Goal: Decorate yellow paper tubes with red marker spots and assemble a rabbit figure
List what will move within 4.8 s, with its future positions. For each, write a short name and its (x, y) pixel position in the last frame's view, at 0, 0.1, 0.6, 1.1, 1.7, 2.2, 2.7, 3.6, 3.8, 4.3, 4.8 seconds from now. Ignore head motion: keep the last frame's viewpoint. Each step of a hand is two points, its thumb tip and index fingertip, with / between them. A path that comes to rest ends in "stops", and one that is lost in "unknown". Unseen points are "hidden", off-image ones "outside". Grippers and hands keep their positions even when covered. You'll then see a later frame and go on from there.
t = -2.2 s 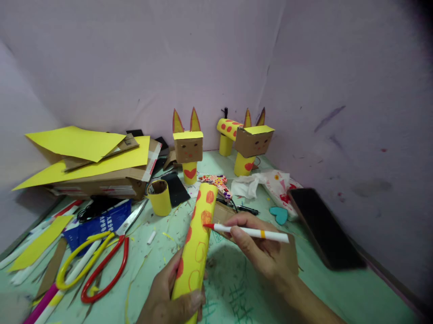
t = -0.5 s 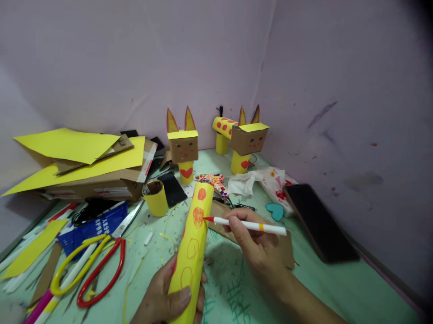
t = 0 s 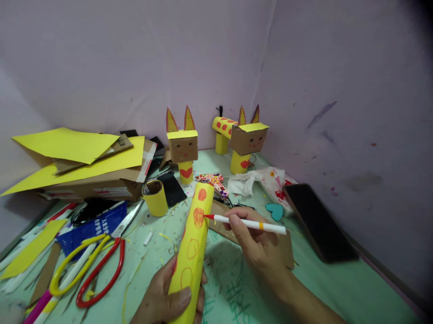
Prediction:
white marker with red tip: (246, 223) (246, 223) (245, 225) (245, 225) (245, 224) (244, 228) (244, 226) (243, 229) (243, 228) (245, 223) (233, 217)
left hand: (198, 289)/(203, 275) (198, 290)/(203, 274) (197, 290)/(202, 276) (198, 292)/(203, 275) (198, 292)/(203, 275) (197, 290)/(202, 276) (197, 293)/(203, 276) (201, 292)/(201, 254) (200, 293)/(202, 259) (197, 290)/(198, 254) (200, 304)/(199, 261)
right hand: (231, 217)/(225, 222) (231, 216)/(226, 220) (228, 218)/(224, 226) (230, 217)/(225, 226) (230, 217)/(224, 227) (228, 221)/(222, 231) (229, 220)/(223, 228) (226, 223)/(222, 229) (227, 222)/(222, 229) (230, 215)/(227, 232) (217, 229)/(220, 202)

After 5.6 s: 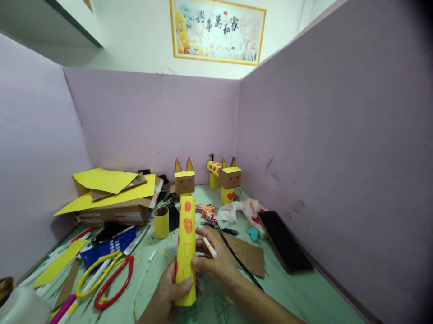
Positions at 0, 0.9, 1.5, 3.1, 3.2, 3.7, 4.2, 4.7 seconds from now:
long yellow paper tube with red spots: (187, 248) (187, 251) (187, 250) (195, 259) stops
white marker with red tip: (207, 243) (206, 246) (204, 249) (224, 235) (223, 235) (222, 236) (227, 234) (223, 235)
left hand: (196, 276)/(196, 260) (195, 274)/(196, 259) (196, 271)/(199, 255) (200, 278)/(200, 274) stops
right hand: (191, 262)/(194, 232) (189, 267)/(193, 236) (188, 267)/(192, 239) (213, 230)/(209, 234) (212, 230)/(209, 236) (211, 229)/(209, 241) (217, 227)/(213, 238) (212, 230)/(209, 238)

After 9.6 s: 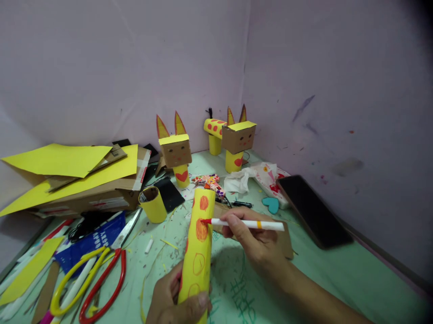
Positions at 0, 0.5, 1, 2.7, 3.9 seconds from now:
right hand: (228, 216)/(223, 229) (230, 213)/(225, 228) (230, 210)/(224, 224) (237, 205)/(228, 218) (222, 229)/(216, 227)

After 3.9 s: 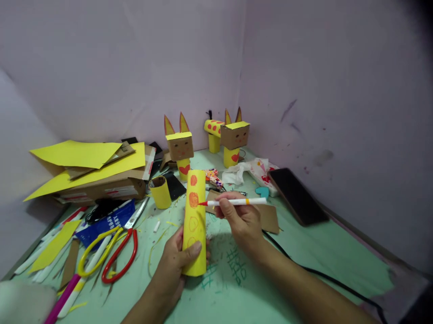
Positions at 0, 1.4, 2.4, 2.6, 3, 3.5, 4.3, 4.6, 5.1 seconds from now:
white marker with red tip: (233, 202) (234, 205) (237, 202) (238, 201) (240, 199) (235, 209) (229, 214) stops
right hand: (220, 201)/(215, 201) (218, 205)/(214, 207) (223, 200)/(219, 205) (224, 199)/(220, 205) (225, 199)/(221, 205) (221, 208)/(217, 213) (214, 215)/(210, 220) stops

